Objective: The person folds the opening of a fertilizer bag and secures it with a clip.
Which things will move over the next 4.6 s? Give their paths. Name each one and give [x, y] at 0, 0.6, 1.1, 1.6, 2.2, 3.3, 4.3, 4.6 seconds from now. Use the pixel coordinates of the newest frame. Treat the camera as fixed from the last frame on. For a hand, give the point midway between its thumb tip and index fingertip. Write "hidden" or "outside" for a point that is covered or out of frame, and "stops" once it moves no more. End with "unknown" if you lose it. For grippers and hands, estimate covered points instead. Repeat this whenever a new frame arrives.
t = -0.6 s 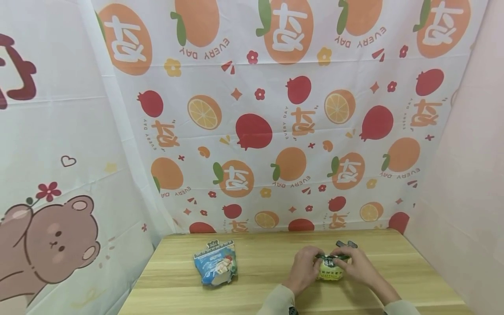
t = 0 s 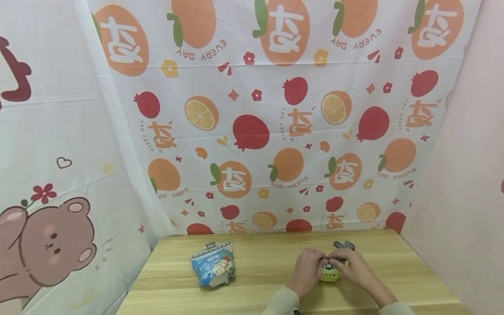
left hand: [315, 261] [313, 261] [312, 259] [311, 259] [308, 263] [301, 260] stops
right hand: [315, 263] [314, 262] [314, 261] [316, 261] [320, 264] [325, 262] stops

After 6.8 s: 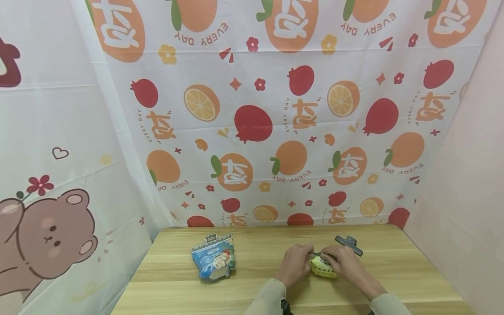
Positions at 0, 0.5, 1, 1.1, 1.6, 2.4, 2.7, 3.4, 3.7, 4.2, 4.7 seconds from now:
right hand: [308, 257] [310, 258] [314, 258] [315, 258] [318, 259] [324, 260] [326, 262] [330, 263] [332, 260] [352, 241] [350, 237]

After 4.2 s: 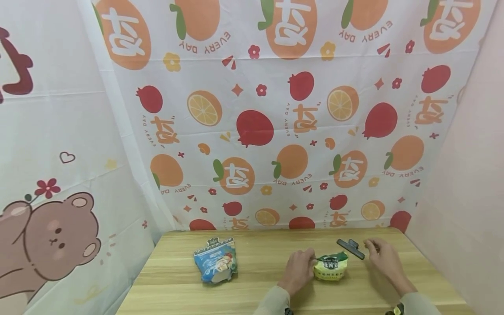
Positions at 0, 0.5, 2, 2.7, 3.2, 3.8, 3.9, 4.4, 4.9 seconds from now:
black bag clip: [351, 249] [351, 249] [349, 248] [356, 256] [357, 261] [358, 256] [356, 252] [346, 243] [335, 243]
left hand: [303, 264] [303, 264] [310, 269] [311, 272] [310, 269] stops
right hand: [354, 244] [351, 239] [343, 250] [346, 258] [346, 260] [351, 255] [351, 252] [337, 245] [326, 244]

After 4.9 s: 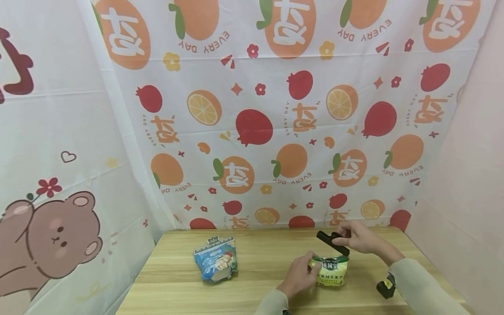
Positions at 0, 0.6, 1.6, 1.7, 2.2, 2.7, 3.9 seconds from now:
black bag clip: [334, 242] [328, 248] [335, 261] [335, 260] [332, 261] stops
right hand: [325, 243] [320, 251] [326, 263] [326, 263] [321, 263] stops

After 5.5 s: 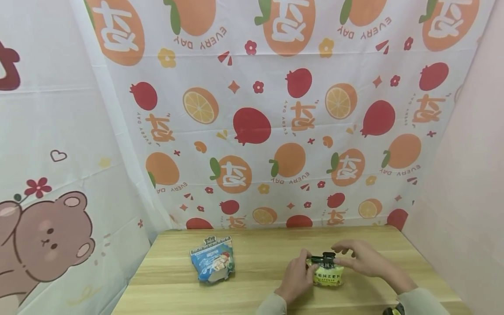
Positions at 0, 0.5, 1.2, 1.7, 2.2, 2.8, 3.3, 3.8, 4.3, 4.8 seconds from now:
left hand: [304, 264] [302, 264] [301, 269] [303, 263] [306, 261] [320, 259] [319, 261] [319, 260] [314, 260] [301, 259]
right hand: [320, 257] [313, 259] [316, 263] [313, 261] [333, 268] [334, 266] [334, 268] [335, 268] [334, 266] [332, 259]

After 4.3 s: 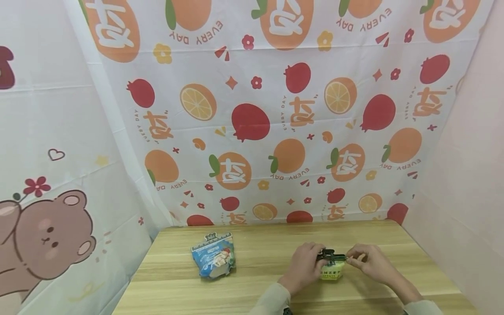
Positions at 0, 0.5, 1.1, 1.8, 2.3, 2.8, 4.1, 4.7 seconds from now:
yellow and green fertilizer bag: [332, 269] [327, 266] [325, 265] [325, 264] [325, 263] [323, 262] [322, 258] [321, 258]
black bag clip: [331, 255] [326, 252] [326, 249] [325, 250] [325, 248] [323, 245] [321, 240] [319, 238]
left hand: [315, 256] [302, 255] [297, 254] [295, 254] [296, 251] stops
right hand: [334, 262] [332, 254] [328, 278] [328, 284] [326, 285] [325, 283] stops

